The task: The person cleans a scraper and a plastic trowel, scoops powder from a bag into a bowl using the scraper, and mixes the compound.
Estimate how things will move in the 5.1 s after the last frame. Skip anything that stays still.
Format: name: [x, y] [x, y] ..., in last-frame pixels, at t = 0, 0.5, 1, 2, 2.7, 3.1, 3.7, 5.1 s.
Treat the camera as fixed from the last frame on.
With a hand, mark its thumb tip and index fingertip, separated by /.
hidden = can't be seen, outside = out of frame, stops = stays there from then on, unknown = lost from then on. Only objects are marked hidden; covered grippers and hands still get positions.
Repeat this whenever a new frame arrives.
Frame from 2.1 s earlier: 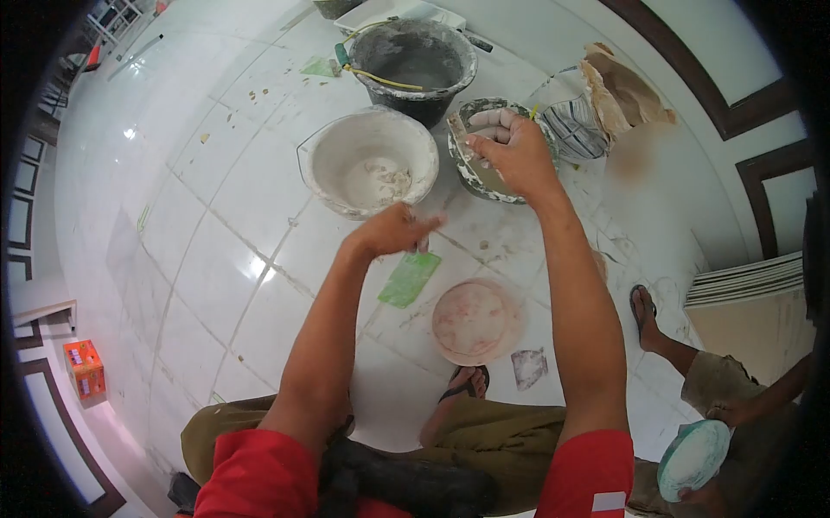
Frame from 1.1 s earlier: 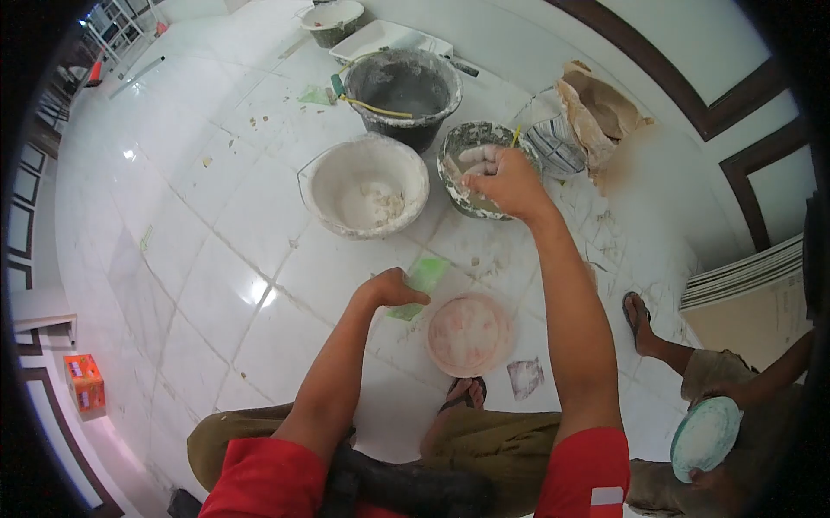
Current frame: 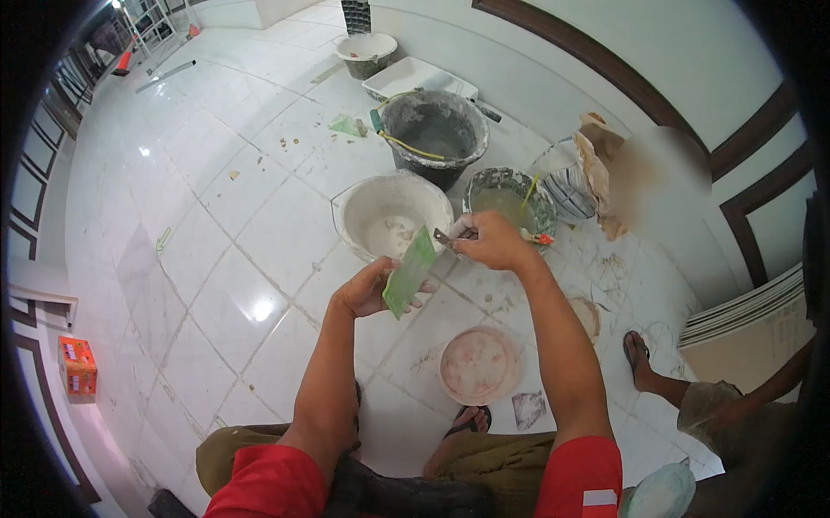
green plastic trowel: [410, 272] [392, 234] [366, 246] [370, 234] [376, 242] [377, 247] [400, 225] [406, 242]
small metal scraper blade: [445, 240] [401, 236] [389, 223] [392, 234] [420, 218] [418, 218] [432, 214] [431, 202]
left hand: [398, 260]/[426, 264] [367, 222]/[395, 226] [351, 228]/[379, 232] [344, 223]/[371, 223] [351, 229]/[381, 232] [355, 229]/[386, 233] [418, 248]/[381, 214] [401, 247]/[394, 241]
right hand: [457, 247]/[453, 242] [410, 242]/[407, 232] [390, 228]/[385, 218] [393, 233]/[390, 226] [418, 219]/[416, 209] [415, 219]/[414, 210] [443, 221]/[443, 214] [438, 209]/[441, 205]

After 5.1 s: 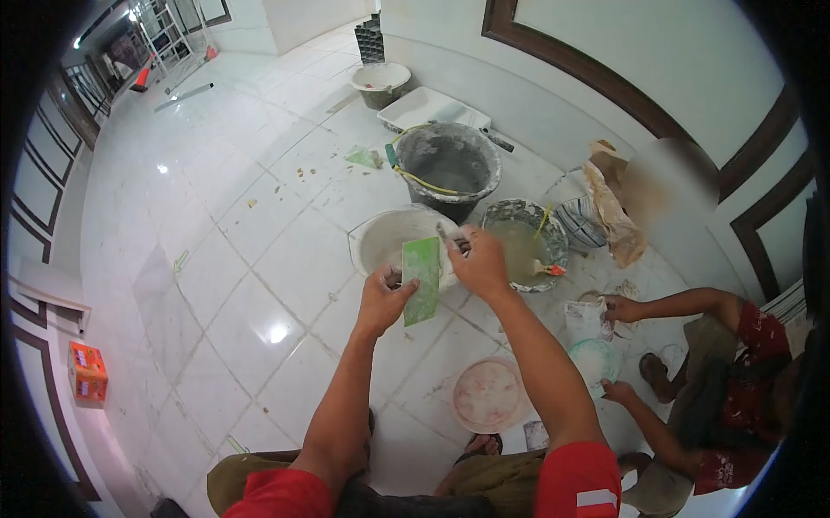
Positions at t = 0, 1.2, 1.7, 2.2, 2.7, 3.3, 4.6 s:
green plastic trowel: [420, 278] [473, 251] [483, 246] [471, 243] [463, 287] [473, 274] [485, 246]
small metal scraper blade: [445, 237] [430, 345] stops
left hand: [415, 282]/[409, 276] [422, 255]/[424, 252] [417, 258]/[415, 255] [409, 263]/[403, 247] [424, 229]/[438, 231] [438, 245]/[443, 250] [443, 248]/[446, 261]
right hand: [451, 246]/[454, 242] [479, 269]/[478, 273] [488, 268]/[493, 272] [484, 267]/[484, 267] [480, 304]/[483, 305] [489, 284]/[487, 284] [499, 264]/[495, 267]

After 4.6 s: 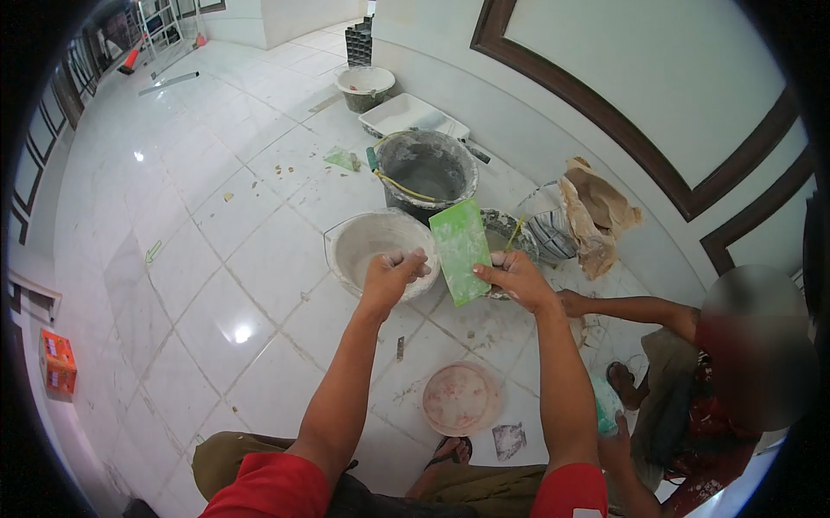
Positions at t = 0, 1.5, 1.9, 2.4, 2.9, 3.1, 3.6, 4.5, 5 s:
green plastic trowel: [462, 251] [475, 258] [476, 238] [466, 248] [464, 252] [467, 252] [522, 230] [504, 207] [511, 208]
left hand: [421, 251]/[422, 264] [430, 286]/[424, 293] [431, 263]/[435, 269] [418, 239]/[426, 249] [423, 246]/[428, 259] [426, 248]/[427, 263] [422, 234]/[430, 251] [434, 254]/[422, 263] [433, 275]/[433, 249]
right hand: [475, 268]/[470, 272] [491, 277]/[492, 279] [514, 252]/[504, 231] [501, 255]/[491, 234] [498, 257]/[487, 238] [501, 258]/[492, 237] [517, 239]/[513, 221] [509, 238]/[514, 234] [514, 238]/[521, 238]

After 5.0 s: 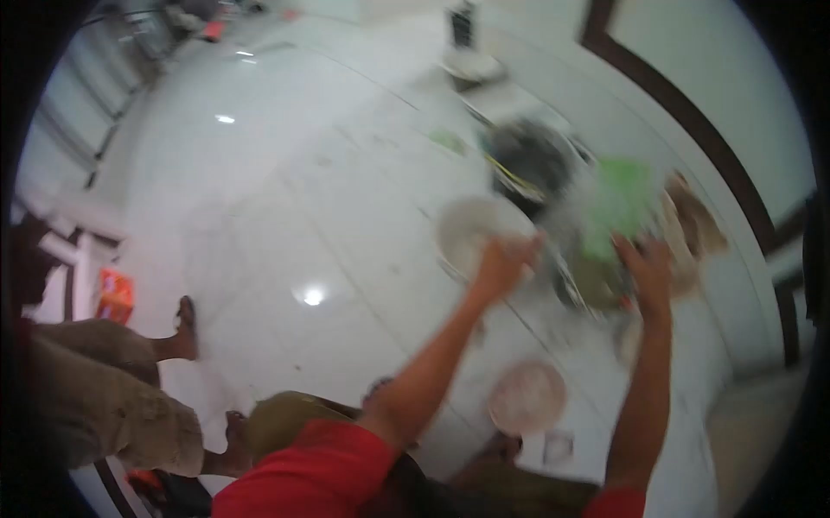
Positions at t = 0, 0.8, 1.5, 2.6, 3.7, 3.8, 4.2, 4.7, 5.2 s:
green plastic trowel: [616, 207] [626, 372] [583, 404] [562, 391] stops
pink plastic bowl: [527, 398] [527, 398] [537, 380] [533, 351] [539, 332] [536, 331] [531, 332] [534, 331] [538, 330]
paintbrush with orange handle: [622, 303] [622, 303] [622, 303] [622, 303] [622, 303] [622, 303] [622, 303] [622, 303] [615, 286]
left hand: [531, 262]/[535, 235] [522, 334]/[504, 335] [514, 368]/[499, 356] [518, 330]/[505, 325] [518, 330]/[501, 329] [517, 335]/[503, 334] [506, 335]/[497, 336] [504, 338]/[498, 335] [509, 337]/[504, 335]
right hand: [617, 238]/[621, 239] [623, 390]/[620, 392] [577, 416]/[574, 416] [605, 346]/[606, 351] [563, 311]/[564, 312] [553, 318]/[555, 319] [561, 308]/[564, 310] [639, 285]/[641, 291] [617, 285]/[624, 288]

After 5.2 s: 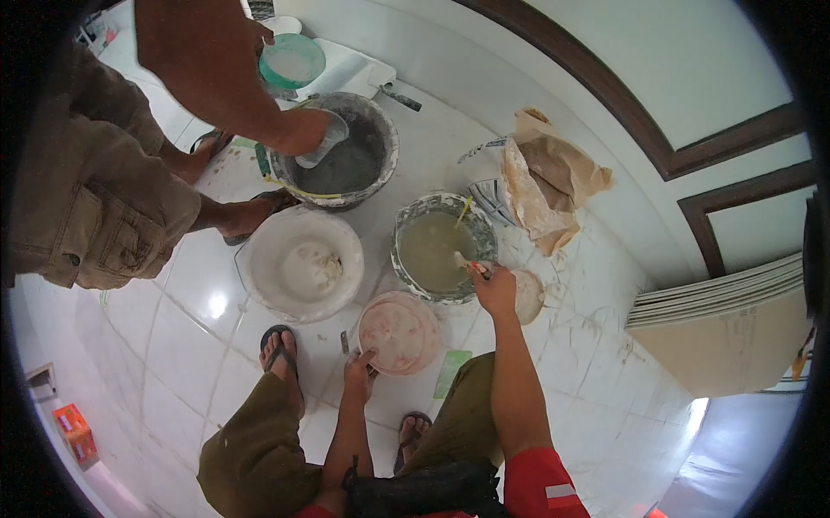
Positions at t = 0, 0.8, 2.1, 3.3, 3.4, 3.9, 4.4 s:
paintbrush with orange handle: [473, 265] [492, 251] [484, 262] stops
left hand: [372, 351]/[370, 344] [371, 351]/[368, 342] [394, 358]/[382, 347] [386, 358]/[361, 345] [387, 358]/[361, 347] [376, 338]/[355, 329] [375, 347]/[372, 348]
right hand: [473, 270]/[484, 267] [532, 247]/[522, 255] [498, 296]/[497, 291] [480, 296]/[481, 292] [476, 296]/[475, 291] [433, 250]/[434, 244] [338, 167]/[345, 164]

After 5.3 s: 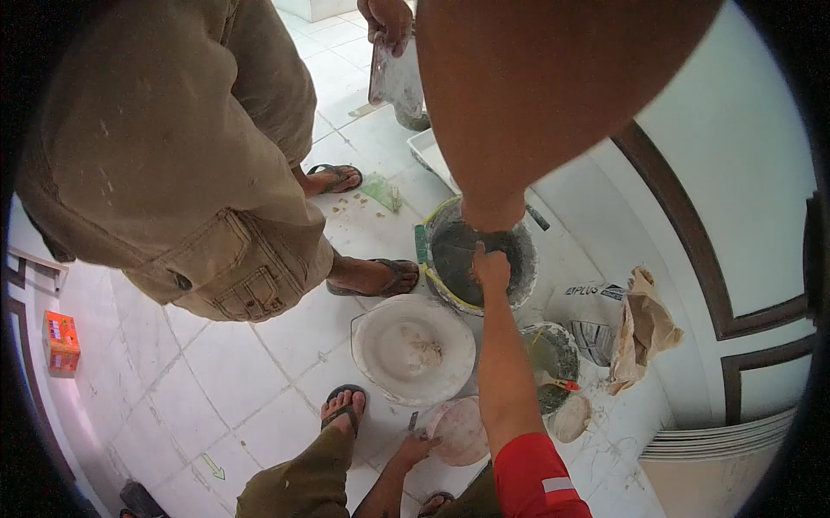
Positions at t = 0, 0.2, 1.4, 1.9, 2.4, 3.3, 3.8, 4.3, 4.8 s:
pink plastic bowl: [460, 431] [460, 432] [450, 462] [462, 406] [431, 386] [419, 388] [423, 386] stops
clear plastic measuring cup: hidden hidden [510, 305] [567, 345] [561, 435] [524, 457] [532, 477] [537, 473] [545, 470]
left hand: [444, 439]/[431, 435] [442, 445]/[431, 434] [436, 450]/[421, 431] [430, 419]/[415, 392] [382, 407]/[389, 401] [372, 408]/[373, 391] [376, 411]/[376, 390] stops
right hand: [472, 247]/[487, 263] [474, 244]/[489, 259] [522, 267]/[521, 280] [554, 277]/[549, 283] [542, 339]/[540, 342] [510, 379]/[514, 378] [508, 388]/[515, 383] stops

